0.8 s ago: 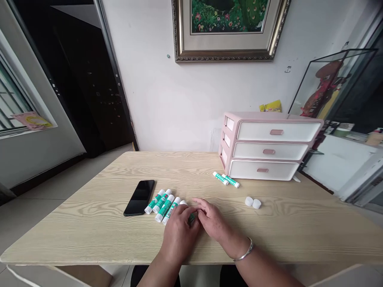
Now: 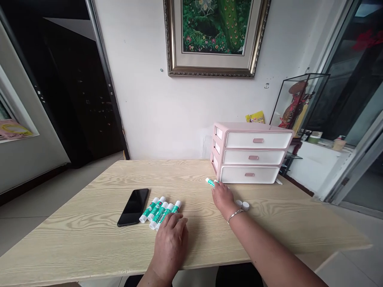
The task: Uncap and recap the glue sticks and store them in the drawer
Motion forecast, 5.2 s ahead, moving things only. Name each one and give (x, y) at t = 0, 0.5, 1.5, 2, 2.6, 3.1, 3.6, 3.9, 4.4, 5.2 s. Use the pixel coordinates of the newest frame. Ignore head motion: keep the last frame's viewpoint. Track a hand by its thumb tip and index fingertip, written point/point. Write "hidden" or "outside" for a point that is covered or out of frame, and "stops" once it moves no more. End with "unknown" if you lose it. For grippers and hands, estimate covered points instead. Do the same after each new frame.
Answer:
green and white glue stick: (212, 183) (206, 193) (184, 220) (186, 221) (187, 216) (187, 215) (179, 225) (176, 225) (182, 220) (189, 207)
white glue stick cap: (239, 203) (239, 203) (233, 202) (230, 201) (192, 204) (191, 208) (180, 215) (176, 217) (185, 213) (186, 201)
left hand: (184, 225)/(191, 222) (195, 216)/(195, 212) (186, 212)/(189, 211) (191, 217)/(193, 213) (193, 219)/(194, 212) (193, 219)/(194, 211) (176, 212)/(185, 232) (176, 213)/(182, 232) (183, 212)/(189, 222) (182, 213)/(185, 216)
right hand: (213, 188)/(212, 185) (208, 197)/(207, 199) (226, 206)/(222, 200) (229, 201)/(225, 195) (194, 204)/(191, 200) (195, 213)/(187, 203) (194, 217)/(188, 205) (192, 217)/(188, 213) (185, 227)/(182, 214) (188, 208)/(191, 198)

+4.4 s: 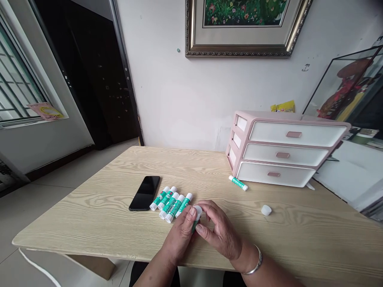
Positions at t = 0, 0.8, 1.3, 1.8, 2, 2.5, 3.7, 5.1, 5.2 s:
green and white glue stick: (195, 220) (202, 203) (198, 213) stops
green and white glue stick: (238, 183) (238, 183) (238, 183) (234, 184) (218, 187) (194, 222) (200, 222) (182, 227) (183, 226)
white glue stick cap: (197, 210) (198, 196) (194, 201) stops
white glue stick cap: (266, 210) (266, 210) (266, 210) (266, 210) (266, 210) (266, 210) (208, 212) (181, 216) (182, 216)
left hand: (195, 208)/(201, 219) (194, 208)/(196, 211) (197, 210)/(199, 213) (197, 211)/(198, 220) (196, 209)/(199, 215) (194, 210)/(199, 213) (208, 228)/(210, 218) (183, 207)/(189, 231) (183, 208)/(189, 231)
right hand: (197, 225)/(193, 210) (199, 203)/(203, 192) (218, 193)/(214, 188) (235, 187)/(233, 184) (220, 188)/(218, 186) (213, 222)/(208, 215) (211, 213)/(203, 200) (217, 217)/(215, 207) (216, 218)/(214, 208)

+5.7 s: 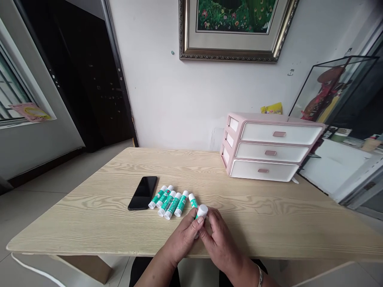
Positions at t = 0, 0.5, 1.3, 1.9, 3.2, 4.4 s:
green and white glue stick: (199, 218) (211, 193) (195, 199) (199, 200) stops
white glue stick cap: (203, 210) (207, 188) (192, 193) stops
white drawer with pink handle: (263, 171) (263, 171) (263, 171) (263, 171) (263, 171) (273, 184)
left hand: (204, 218)/(209, 213) (174, 213)/(175, 205) (171, 216)/(172, 206) (172, 216)/(173, 208) (172, 217)/(171, 210) (171, 218)/(171, 210)
right hand: (199, 224)/(196, 212) (206, 191)/(205, 192) (196, 195)/(195, 196) (202, 192)/(199, 194) (260, 170)/(259, 172) (269, 178)/(266, 179)

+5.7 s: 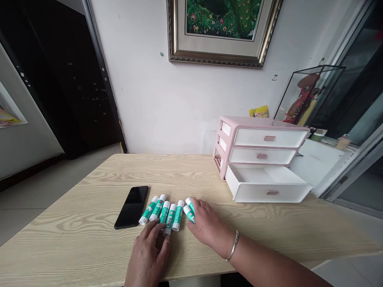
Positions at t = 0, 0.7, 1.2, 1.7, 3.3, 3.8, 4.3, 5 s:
green and white glue stick: (178, 215) (178, 215) (178, 215) (178, 215) (240, 165) (241, 169) (241, 169) hidden
green and white glue stick: (190, 214) (241, 164) (240, 178) (243, 179) (243, 179) (243, 179) hidden hidden
green and white glue stick: (193, 207) (245, 163) (242, 175) (242, 177) hidden hidden hidden hidden
green and white glue stick: (170, 219) (170, 219) (170, 219) (170, 219) (236, 164) (243, 173) (245, 174) hidden
white glue stick cap: (187, 209) (236, 160) (237, 175) hidden hidden hidden hidden hidden
white glue stick cap: (189, 201) (242, 159) hidden hidden hidden hidden hidden hidden
right hand: (190, 220)/(188, 203) (243, 171)/(241, 166) (240, 181)/(242, 177) (234, 162)/(235, 160) (244, 171)/(238, 165) (249, 181)/(247, 178) (241, 164)/(241, 164) (167, 219)/(155, 210)

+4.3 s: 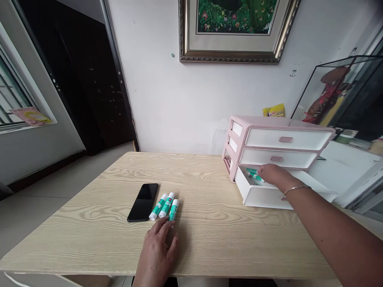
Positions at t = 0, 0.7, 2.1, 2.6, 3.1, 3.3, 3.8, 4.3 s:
green and white glue stick: (159, 206) (159, 206) (159, 206) (159, 206) (159, 206) (159, 206) (164, 214) (231, 174)
green and white glue stick: (166, 205) (166, 205) (253, 165) hidden hidden hidden hidden hidden
green and white glue stick: (174, 211) (174, 211) (258, 168) hidden hidden hidden hidden hidden
left hand: (173, 233)/(175, 222) (168, 230)/(168, 221) (170, 232)/(169, 226) (170, 232)/(171, 227) (170, 232)/(173, 227) (170, 233)/(173, 228) (169, 232)/(173, 230) (170, 233)/(173, 232)
right hand: (253, 167)/(253, 166) (176, 216)/(164, 207) (256, 173)/(252, 166) unknown

